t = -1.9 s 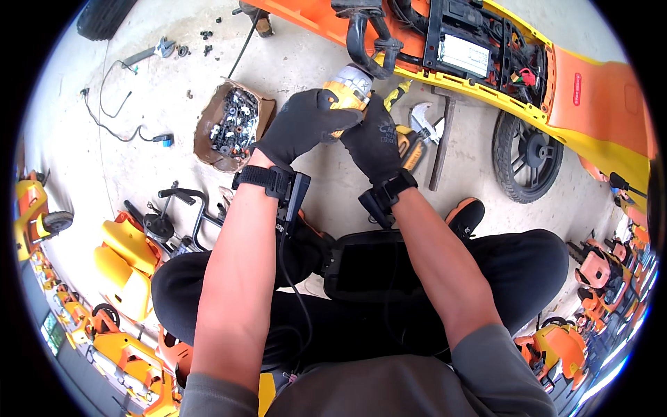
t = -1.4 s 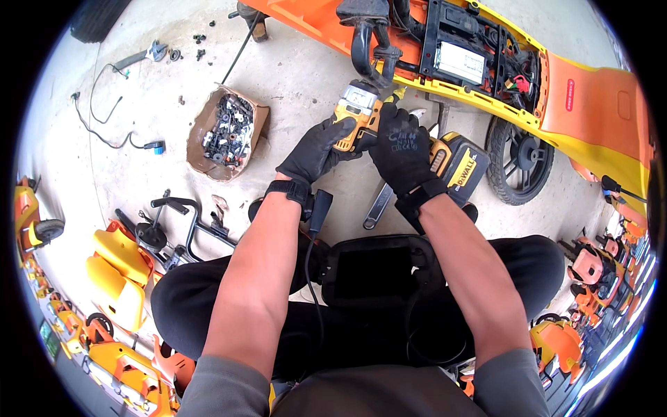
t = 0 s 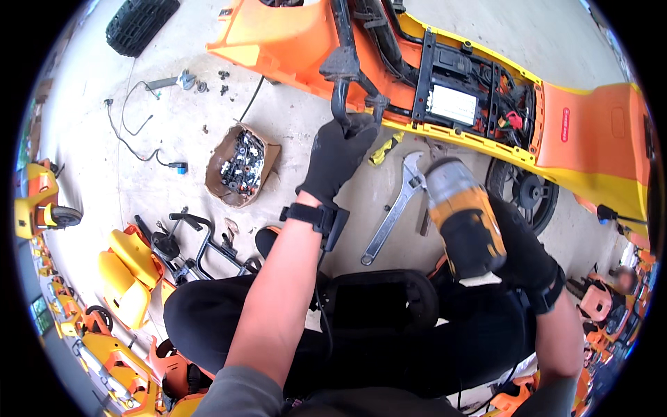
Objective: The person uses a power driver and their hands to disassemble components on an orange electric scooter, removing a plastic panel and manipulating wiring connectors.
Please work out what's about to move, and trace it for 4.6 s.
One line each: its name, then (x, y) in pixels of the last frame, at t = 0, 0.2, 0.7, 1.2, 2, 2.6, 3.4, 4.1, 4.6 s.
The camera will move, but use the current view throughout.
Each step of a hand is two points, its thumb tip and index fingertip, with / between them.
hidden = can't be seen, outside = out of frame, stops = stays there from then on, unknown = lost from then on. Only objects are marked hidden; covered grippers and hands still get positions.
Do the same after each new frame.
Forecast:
yellow DeWalt impact driver: (464, 217) (487, 232) (497, 247) (503, 261) (492, 276) (434, 300) (432, 301) (390, 288) (386, 277)
left hand: (372, 130)/(367, 122) (372, 135)/(364, 130) (368, 137)/(367, 133) (345, 168)/(341, 165) (353, 158)/(355, 156) (354, 222)/(388, 200) (358, 218)/(398, 208) (370, 235)/(400, 207) (380, 251)/(390, 200)
right hand: (468, 258)/(472, 195) (506, 218)/(483, 206) (504, 237)/(499, 211) (518, 254)/(518, 230) (524, 268)/(498, 248) (460, 284)/(420, 274) (442, 302)/(417, 279) (401, 313)/(405, 272) (388, 311)/(384, 251)

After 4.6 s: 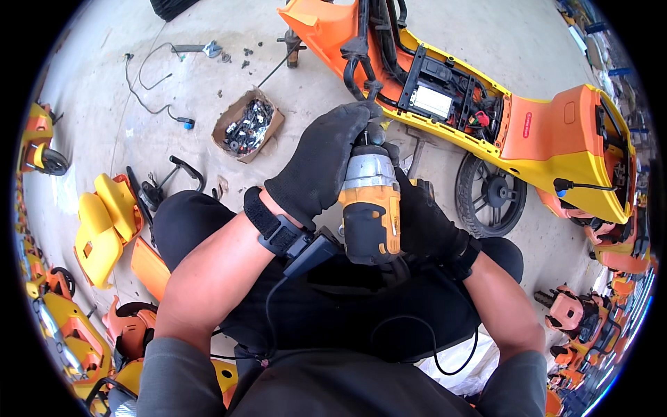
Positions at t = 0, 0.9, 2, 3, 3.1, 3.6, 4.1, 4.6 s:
yellow DeWalt impact driver: (370, 200) (326, 146) (332, 127) stops
left hand: (376, 134)/(383, 110) (329, 74)/(343, 82) (344, 74)/(350, 74) (344, 73)/(348, 75) (344, 73)/(348, 75) (343, 72)/(345, 74) (356, 99)/(340, 97) (350, 112)/(326, 94)
right hand: (369, 238)/(371, 174) (341, 165)/(351, 136) (328, 141)/(343, 117) (326, 143)/(342, 116) (328, 144)/(345, 112) (330, 142)/(343, 111) (329, 141)/(342, 116) (330, 141)/(340, 117)

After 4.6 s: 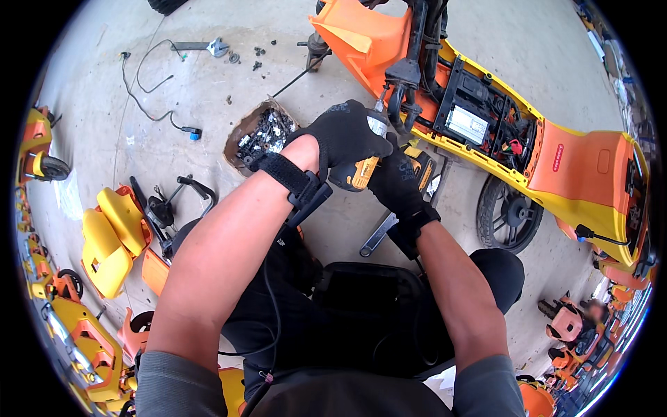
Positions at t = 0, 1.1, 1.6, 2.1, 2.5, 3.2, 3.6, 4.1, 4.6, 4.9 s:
left hand: (392, 153)/(359, 120) (392, 148)/(359, 117) (388, 142)/(351, 117) (390, 143)/(352, 113) (383, 142)/(353, 111) (384, 142)/(355, 108) (382, 142)/(357, 107) (382, 143)/(357, 103) (384, 142)/(355, 109) (388, 143)/(355, 109)
right hand: (360, 171)/(372, 143) (360, 169)/(371, 142) (355, 166)/(357, 147) (352, 168)/(366, 143) (348, 167)/(360, 142) (347, 166)/(358, 135) (344, 164)/(357, 137) (343, 160)/(363, 138) (339, 159)/(358, 140) (343, 155)/(359, 139)

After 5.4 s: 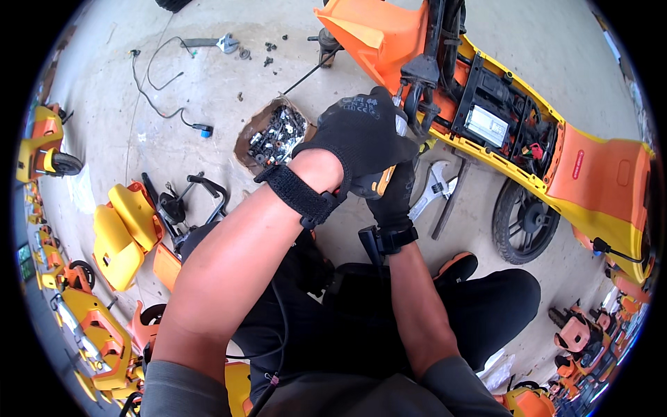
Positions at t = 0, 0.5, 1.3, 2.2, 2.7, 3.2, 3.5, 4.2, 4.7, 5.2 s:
yellow DeWalt impact driver: (382, 174) (397, 180) (406, 118) (405, 105) (396, 134) (398, 138) (379, 134) (372, 137) (395, 131) (386, 199)
left hand: (416, 149)/(381, 109) (418, 147)/(379, 113) (395, 144)/(369, 103) (395, 142)/(383, 100) (390, 141)/(369, 103) (400, 146)/(382, 105) (391, 144)/(371, 98) (392, 142)/(376, 97) (391, 142)/(373, 109) (393, 115)/(383, 109)
right hand: (373, 162)/(383, 144) (368, 174)/(379, 151) (350, 178)/(355, 168) (358, 164)/(372, 157) (351, 149)/(369, 143) (377, 149)/(377, 142) (362, 146)/(360, 137) (353, 145)/(356, 140) (381, 158)/(363, 149) (387, 178)/(367, 166)

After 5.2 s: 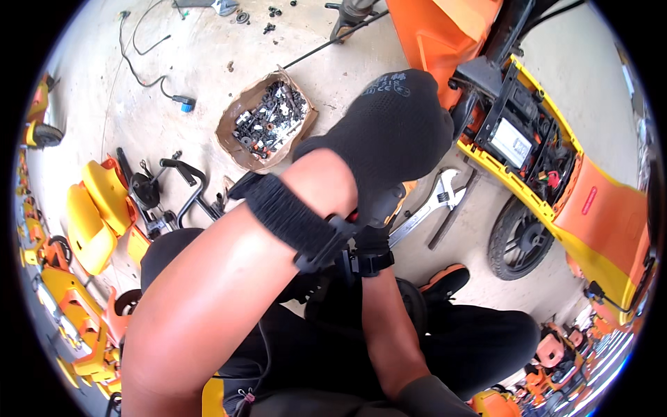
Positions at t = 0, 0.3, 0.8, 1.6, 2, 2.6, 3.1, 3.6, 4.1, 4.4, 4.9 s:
yellow DeWalt impact driver: (390, 205) (372, 177) (421, 215) (417, 220) (416, 216) (414, 224) (419, 208) (431, 216) (470, 190) (452, 190) (468, 196)
left hand: (436, 124)/(424, 112) (454, 115)/(451, 111) (458, 106)/(463, 107) (463, 111)/(471, 113) (467, 113)/(477, 109) (481, 114)/(474, 116) (456, 108)/(448, 111) (445, 102)/(456, 111) (385, 99)/(407, 104) (397, 110)/(414, 113) (452, 116)/(451, 101)
right hand: (394, 182)/(373, 164) (403, 207)/(392, 192) (391, 199)/(416, 181) (389, 200)/(399, 188) (406, 193)/(404, 190) (417, 198)/(408, 189) (402, 193)/(415, 178) (418, 223)/(419, 210) (427, 232)/(419, 218) (430, 228)/(418, 215) (432, 234)/(427, 220)

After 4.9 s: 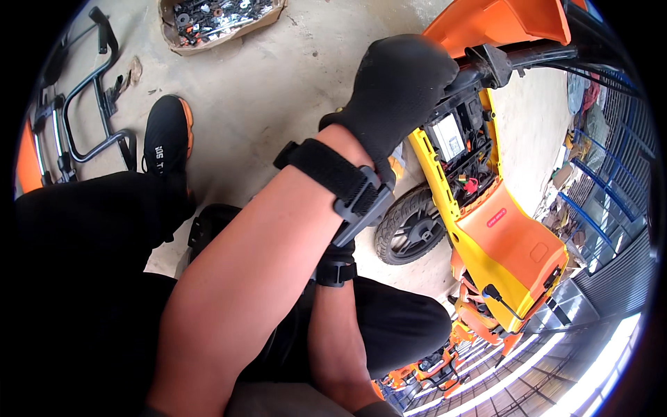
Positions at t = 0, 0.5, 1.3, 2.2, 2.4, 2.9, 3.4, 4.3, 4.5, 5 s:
yellow DeWalt impact driver: (394, 165) (330, 163) (406, 230) (390, 278) (381, 235) (325, 144) (284, 126) (309, 139) stops
left hand: (446, 77)/(447, 66) (483, 84)/(479, 83) (443, 84)/(442, 103) (384, 160)/(382, 153) (382, 151)/(376, 144) (359, 98)/(344, 108) (326, 70)/(317, 79) (443, 69)/(437, 73) (452, 69)/(440, 71) (450, 55)/(453, 60)
right hand: (344, 190)/(339, 175) (325, 179)/(326, 164) (336, 211)/(355, 198) (331, 232)/(374, 219) (318, 209)/(362, 195) (288, 143)/(315, 122) (253, 136)/(287, 108) (468, 82)/(453, 72) (449, 75)/(443, 71) (440, 81)/(445, 68)

